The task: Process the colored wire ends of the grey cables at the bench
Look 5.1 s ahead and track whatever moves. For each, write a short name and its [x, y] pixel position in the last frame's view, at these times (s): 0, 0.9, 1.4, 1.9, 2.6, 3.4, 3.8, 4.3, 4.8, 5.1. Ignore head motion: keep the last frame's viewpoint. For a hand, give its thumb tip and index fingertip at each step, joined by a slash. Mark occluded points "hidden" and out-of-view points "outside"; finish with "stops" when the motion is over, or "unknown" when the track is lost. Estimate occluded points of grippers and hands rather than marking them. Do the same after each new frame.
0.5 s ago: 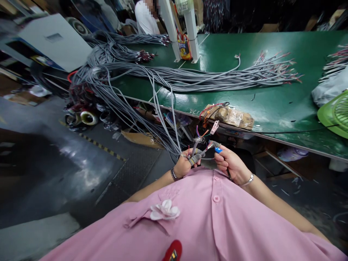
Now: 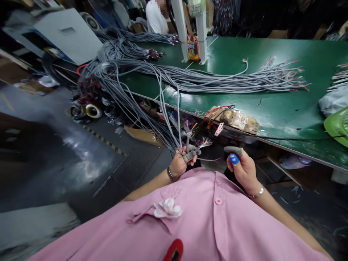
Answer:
grey cables with colored wire ends: [189, 145] [197, 158] [201, 131] [204, 129] [205, 133] [209, 152] [209, 154] [203, 158] [189, 144] [195, 148]
left hand: [194, 152]/[197, 153] [199, 169]/[200, 169] [205, 142]/[207, 140] [211, 136]/[213, 135] [211, 141]/[212, 141] [209, 161]/[212, 160] [207, 158]/[208, 161] [201, 160]/[204, 161] [190, 145]/[195, 149] [197, 151]/[199, 155]
right hand: [232, 156]/[227, 150] [207, 161]/[207, 165] [223, 127]/[221, 135] [223, 123]/[220, 132] [229, 123]/[219, 131] [224, 150]/[220, 147] [223, 151]/[218, 150] [212, 160]/[211, 160] [212, 148]/[211, 141] [200, 155]/[204, 135]

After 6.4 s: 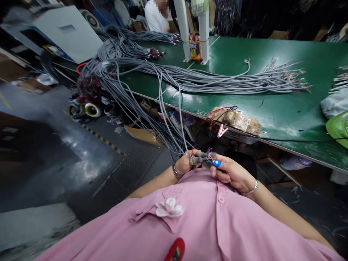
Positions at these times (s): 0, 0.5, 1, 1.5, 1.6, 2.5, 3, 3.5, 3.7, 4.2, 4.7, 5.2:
grey cables with colored wire ends: [202, 155] [199, 153] [202, 157] [198, 150] [199, 149] [199, 150] [200, 156] [206, 156] [207, 144] [213, 136] [216, 139] [211, 148]
left hand: [201, 160]/[202, 162] [194, 159]/[197, 159] [199, 160]/[201, 161] [195, 154]/[199, 156] [196, 154]/[200, 156] [195, 155]/[200, 157] [197, 157]/[202, 161] [204, 162]/[208, 159] [204, 147]/[207, 143] [212, 139]/[212, 140] [215, 142]/[214, 143] [210, 151]/[210, 151]
right hand: [215, 161]/[209, 160] [231, 150]/[230, 149] [217, 154]/[215, 152] [221, 162]/[220, 154] [219, 158]/[219, 147] [219, 162]/[209, 149] [209, 158]/[206, 158] [227, 140]/[227, 148] [230, 132]/[225, 141] [229, 126]/[222, 134] [229, 126]/[220, 132] [233, 133]/[226, 139]

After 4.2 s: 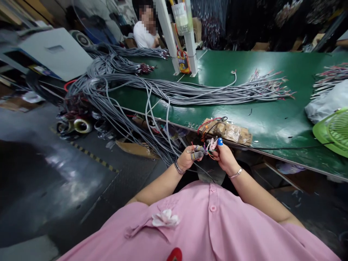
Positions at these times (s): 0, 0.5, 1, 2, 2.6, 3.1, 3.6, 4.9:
grey cables with colored wire ends: [204, 151] [208, 153] [203, 164] [200, 161] [206, 153] [205, 164] [203, 157] [203, 163]
left hand: [203, 155]/[203, 154] [207, 157]/[206, 157] [202, 167]/[203, 166] [198, 167]/[199, 163] [206, 156]/[206, 155] [206, 167]/[205, 165] [201, 161]/[202, 158] [203, 168]/[205, 165]
right hand: [219, 140]/[213, 147] [220, 139]/[212, 146] [224, 145]/[218, 152] [222, 142]/[215, 148] [219, 139]/[211, 145] [225, 139]/[217, 148] [218, 142]/[214, 147] [224, 145]/[214, 152]

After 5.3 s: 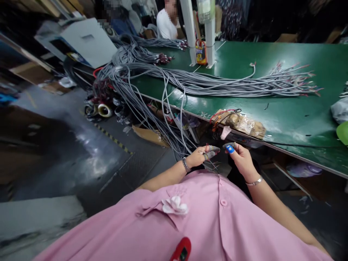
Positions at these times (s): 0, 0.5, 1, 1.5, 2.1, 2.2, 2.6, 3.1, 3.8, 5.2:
grey cables with colored wire ends: [211, 152] [211, 153] [208, 153] [205, 151] [202, 149] [202, 151] [202, 162] [210, 166] [212, 148] [216, 144]
left hand: [216, 155]/[220, 152] [214, 160]/[215, 153] [210, 160]/[210, 155] [206, 157]/[205, 153] [199, 153]/[202, 154] [198, 154]/[201, 156] [200, 166]/[201, 167] [205, 169]/[208, 168] [209, 152]/[210, 149] [215, 147]/[215, 146]
right hand: [227, 148]/[225, 149] [222, 150]/[225, 155] [219, 150]/[222, 153] [223, 148]/[220, 153] [215, 156]/[212, 149] [211, 158]/[208, 143] [217, 165]/[208, 167] [228, 155]/[222, 167] [233, 137]/[229, 145] [236, 130]/[225, 138]

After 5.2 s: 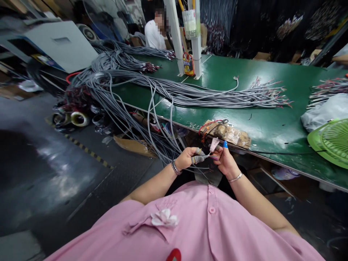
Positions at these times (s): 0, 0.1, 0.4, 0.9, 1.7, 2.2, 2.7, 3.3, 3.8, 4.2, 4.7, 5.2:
grey cables with colored wire ends: [206, 156] [204, 161] [201, 167] [203, 163] [205, 156] [205, 160] [202, 166] [206, 176] [200, 176] [199, 174] [199, 178] [192, 174]
left hand: [204, 160]/[204, 158] [201, 165]/[202, 163] [199, 172]/[200, 168] [203, 169]/[204, 164] [206, 159]/[207, 156] [205, 163]/[206, 161] [202, 170]/[203, 167] [205, 184]/[210, 180] [198, 181]/[201, 177] [197, 180]/[199, 177] [198, 184]/[201, 181] [188, 179]/[190, 177]
right hand: [224, 142]/[214, 149] [226, 144]/[216, 150] [228, 149]/[220, 153] [229, 152]/[224, 157] [219, 139]/[211, 145] [221, 140]/[211, 147] [227, 150]/[221, 154] [209, 172]/[213, 179] [234, 163]/[227, 173] [214, 173]/[208, 174] [209, 181]/[203, 181] [221, 173]/[215, 168]

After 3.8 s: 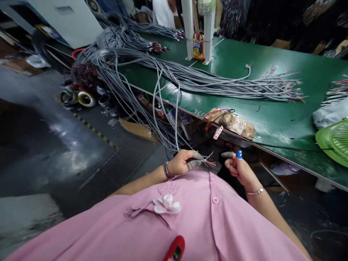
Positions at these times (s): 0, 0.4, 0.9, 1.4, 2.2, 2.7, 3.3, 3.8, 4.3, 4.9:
grey cables with colored wire ends: [202, 160] [201, 158] [201, 162] [194, 158] [190, 161] [193, 162] [190, 150] [208, 145] [210, 144] [208, 147]
left hand: [200, 164]/[203, 161] [199, 163]/[201, 161] [200, 167]/[203, 164] [191, 161]/[193, 160] [186, 164]/[190, 163] [191, 164]/[194, 163] [187, 155]/[190, 153] [210, 148]/[209, 145] [211, 146]/[211, 145] [209, 149]/[209, 149]
right hand: [237, 152]/[228, 161] [217, 158]/[210, 159] [210, 164]/[205, 164] [223, 159]/[217, 155] [233, 149]/[235, 149] [210, 163]/[204, 156] [230, 142]/[227, 145] [224, 128]/[219, 135] [221, 127]/[217, 132] [228, 129]/[218, 134]

